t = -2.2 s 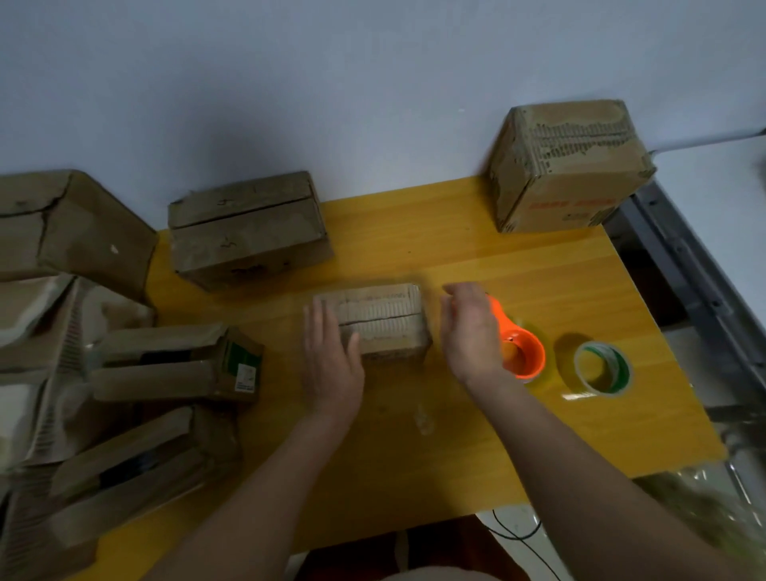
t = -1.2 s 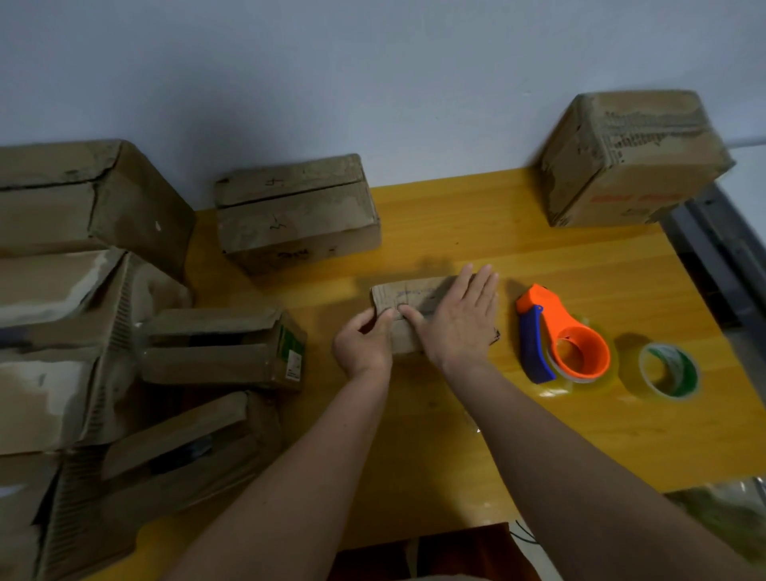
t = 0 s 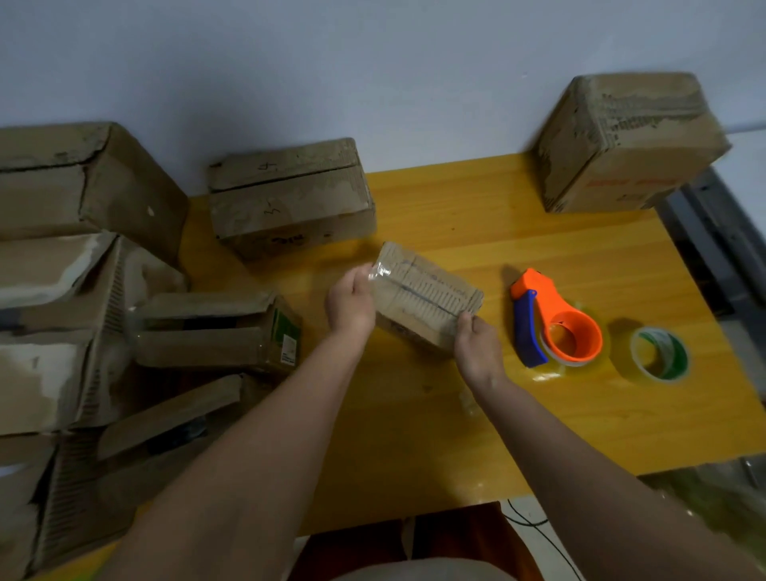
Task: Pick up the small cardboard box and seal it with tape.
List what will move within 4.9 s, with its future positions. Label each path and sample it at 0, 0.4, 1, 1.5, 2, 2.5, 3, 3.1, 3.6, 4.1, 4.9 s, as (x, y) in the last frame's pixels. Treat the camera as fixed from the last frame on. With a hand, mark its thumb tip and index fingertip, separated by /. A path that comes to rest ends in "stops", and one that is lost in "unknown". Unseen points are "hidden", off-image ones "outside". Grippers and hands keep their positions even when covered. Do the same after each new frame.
small cardboard box: (421, 296) (423, 297) (442, 274) (456, 264) (453, 273) (453, 273) (453, 273) (453, 273) (453, 273) (453, 273) (445, 260)
orange and blue tape dispenser: (553, 321) (553, 321) (548, 314) (545, 309) (539, 322) (543, 341) (545, 341) (554, 342) (548, 338) (517, 320) (500, 309)
left hand: (360, 268)/(376, 268) (466, 350)/(400, 278) (442, 339)/(441, 307) (468, 290)/(461, 255) (529, 278)/(548, 280) (506, 297)/(513, 290) (483, 293)/(489, 294) (476, 296)/(483, 296) (429, 313)/(431, 308) (409, 319)/(413, 314) (412, 327)/(407, 280)
right hand: (466, 309)/(458, 318) (477, 296)/(472, 301) (507, 319)/(545, 321) (561, 332)/(587, 316) (595, 358)/(580, 337) (572, 375)/(568, 349) (557, 375)/(545, 343) (558, 364)/(562, 344) (541, 361)/(554, 337) (501, 334)/(536, 308) (473, 318)/(516, 291)

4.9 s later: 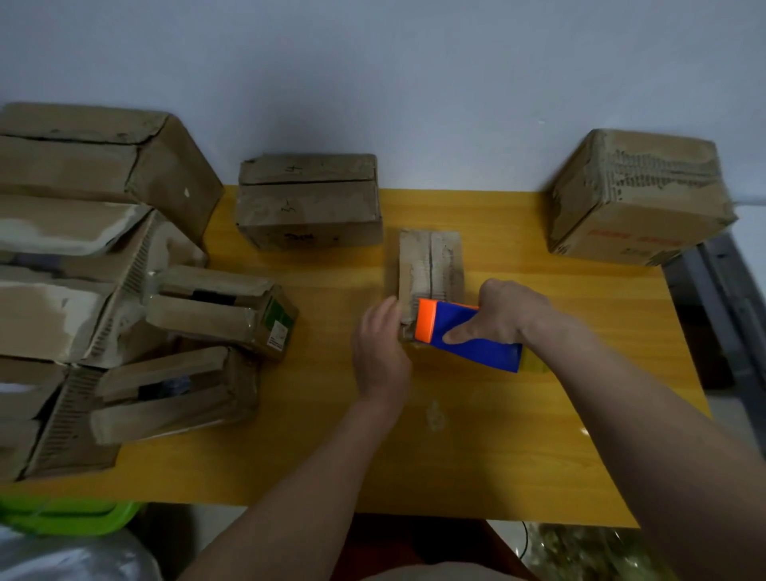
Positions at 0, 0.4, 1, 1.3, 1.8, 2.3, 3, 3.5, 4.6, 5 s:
small cardboard box: (430, 280) (433, 282) (438, 279) (436, 277) (437, 278) (426, 285) (414, 306) (415, 307) (407, 304) (409, 316)
orange and blue tape dispenser: (470, 334) (491, 338) (529, 339) (555, 344) (535, 342) (551, 325) (534, 347) stops
left hand: (388, 335)/(391, 292) (398, 368)/(405, 305) (428, 348)/(452, 296) (434, 359)/(450, 300) (429, 358)/(456, 298) (440, 371)/(446, 294) (441, 341)/(423, 264) (443, 338)/(423, 261) (443, 332)/(410, 264) (414, 381)/(402, 295)
right hand: (440, 337)/(484, 319) (462, 340)/(507, 330) (496, 338)/(537, 327) (528, 348)/(561, 344) (514, 333)/(542, 334) (530, 331)/(565, 325) (451, 295)/(455, 275) (486, 311)/(457, 304) (444, 294)/(445, 286) (510, 358)/(545, 361)

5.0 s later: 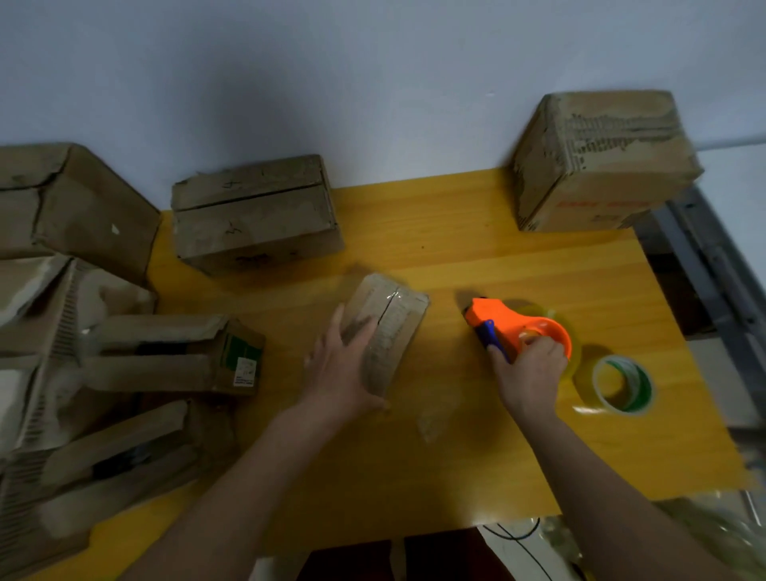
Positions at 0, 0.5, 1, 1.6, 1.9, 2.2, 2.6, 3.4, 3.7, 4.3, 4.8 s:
small cardboard box: (381, 329) (412, 307) (406, 311) (406, 311) (406, 311) (406, 311) (406, 311) (409, 316) (413, 316) (418, 305) (418, 303)
orange and blue tape dispenser: (515, 334) (525, 334) (537, 375) (523, 424) (507, 411) (492, 380) (473, 363) (537, 371) (544, 367) (551, 355) (534, 348)
left hand: (397, 400)/(369, 307) (437, 369)/(402, 288) (480, 321)/(497, 320) (396, 367)/(401, 366) (369, 374)/(373, 374) (365, 365)/(370, 362) (365, 363)/(372, 360) (392, 405)/(384, 350) (397, 404)/(389, 346) (450, 352)/(407, 296) (449, 349)/(402, 291)
right hand: (494, 352)/(531, 349) (523, 359)/(536, 346) (540, 397)/(537, 385) (502, 444)/(505, 417) (483, 431)/(494, 410) (462, 391)/(493, 369) (443, 375)/(482, 344) (503, 378)/(542, 367) (509, 373)/(555, 361) (518, 356)/(557, 349) (520, 340)/(536, 340)

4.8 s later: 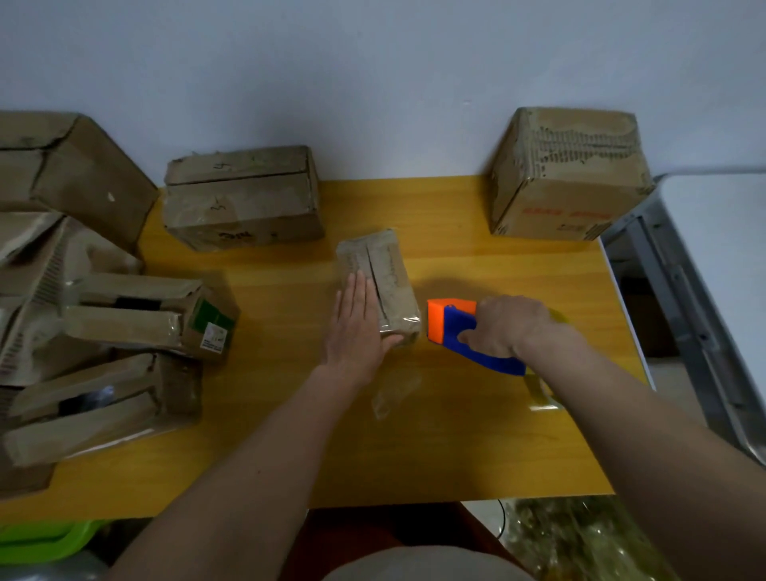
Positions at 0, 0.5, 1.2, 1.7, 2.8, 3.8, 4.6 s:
small cardboard box: (379, 286) (354, 292) (352, 305) (344, 311) (349, 322) (354, 290) (577, 284)
orange and blue tape dispenser: (479, 333) (484, 316) (479, 323) stops
left hand: (404, 331)/(365, 273) (391, 366)/(356, 276) (379, 337)/(346, 259) (364, 345)/(335, 263) (360, 347)/(339, 269) (294, 302)/(276, 276) (554, 290)/(564, 232)
right hand: (466, 325)/(483, 327) (463, 324)/(496, 315) (389, 294)/(393, 277) (399, 287)/(392, 278) (374, 291)/(383, 280) (403, 303)/(405, 286) (657, 295)/(643, 291)

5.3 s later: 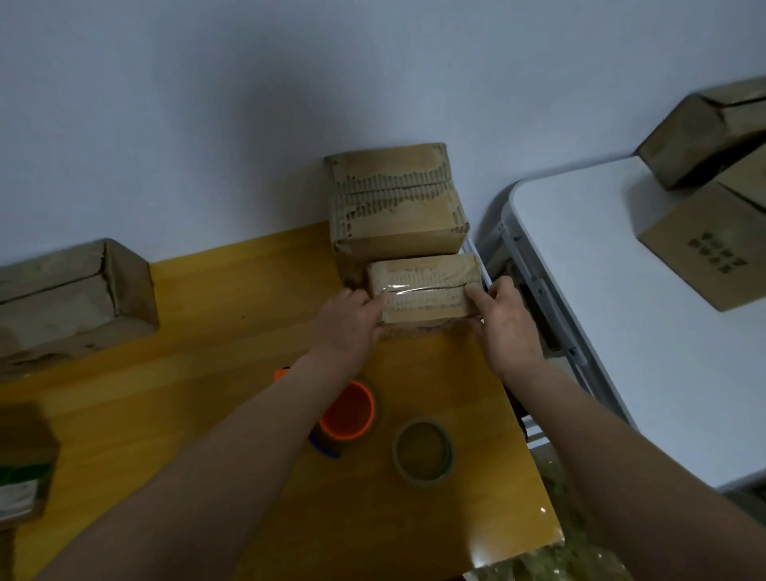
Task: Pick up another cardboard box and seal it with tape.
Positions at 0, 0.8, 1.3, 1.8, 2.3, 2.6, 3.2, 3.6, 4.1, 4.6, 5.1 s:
small cardboard box: (425, 294) (440, 277) stops
orange and blue tape dispenser: (337, 413) (337, 413) (337, 413) (337, 413) (322, 399) (326, 396) (165, 481) (56, 560) (59, 550) (80, 483) (71, 480)
cardboard box marked 4: (66, 305) (66, 305) (77, 306) (187, 399) (167, 453) (169, 453) (145, 483) stops
left hand: (384, 319)/(384, 279) (21, 383)/outside outside (86, 450)/(43, 406) (171, 528)/(144, 458) (185, 550)/(168, 464) (32, 450)/(79, 438) outside/(21, 481) outside outside/(10, 484) (47, 480)/(75, 491)
right hand: (467, 317)/(469, 292) (149, 348)/(151, 311) (92, 325)/(128, 297) (216, 424)/(257, 404) (312, 434)/(341, 413) (319, 437)/(338, 420) (191, 534)/(195, 514) outside/(108, 527) (4, 578)/(75, 547) (19, 504)/(108, 467) (33, 487)/(79, 466)

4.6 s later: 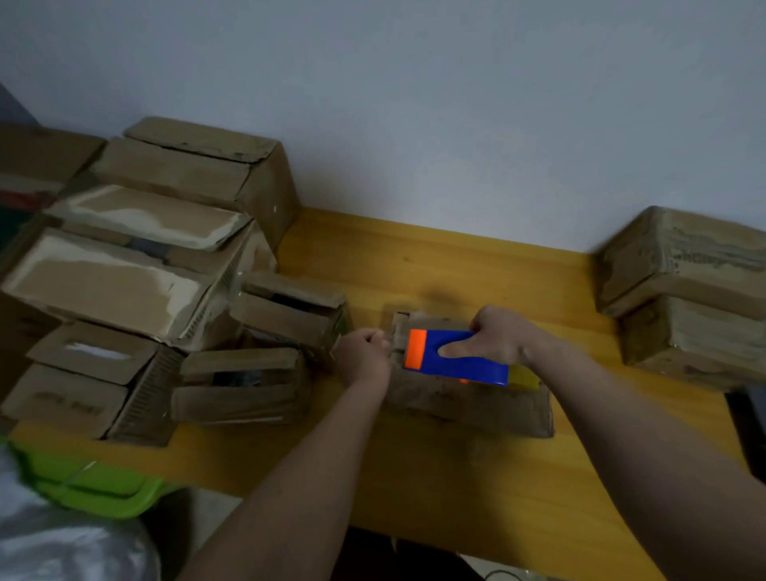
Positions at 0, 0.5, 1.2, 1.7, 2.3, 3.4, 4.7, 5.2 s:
orange and blue tape dispenser: (458, 356) (441, 345) (452, 350) (526, 364) (594, 373) (667, 393) (640, 394) (640, 348)
cardboard box marked 4: (469, 381) (469, 381) (470, 382) (478, 378) (476, 375) (475, 371) (451, 325) (450, 339)
left hand: (372, 333)/(384, 335) (382, 346)/(393, 363) (424, 417)/(399, 336) (427, 411)/(399, 333) (467, 419)/(444, 342) (526, 434)/(503, 353) (502, 390)/(508, 324) (526, 392)/(503, 324)
right hand: (436, 348)/(473, 355) (424, 343)/(467, 344) (429, 344)/(464, 346) (492, 357)/(526, 350) (553, 368)/(589, 368) (612, 385)/(637, 385) (595, 386)/(625, 400) (603, 351)/(628, 359)

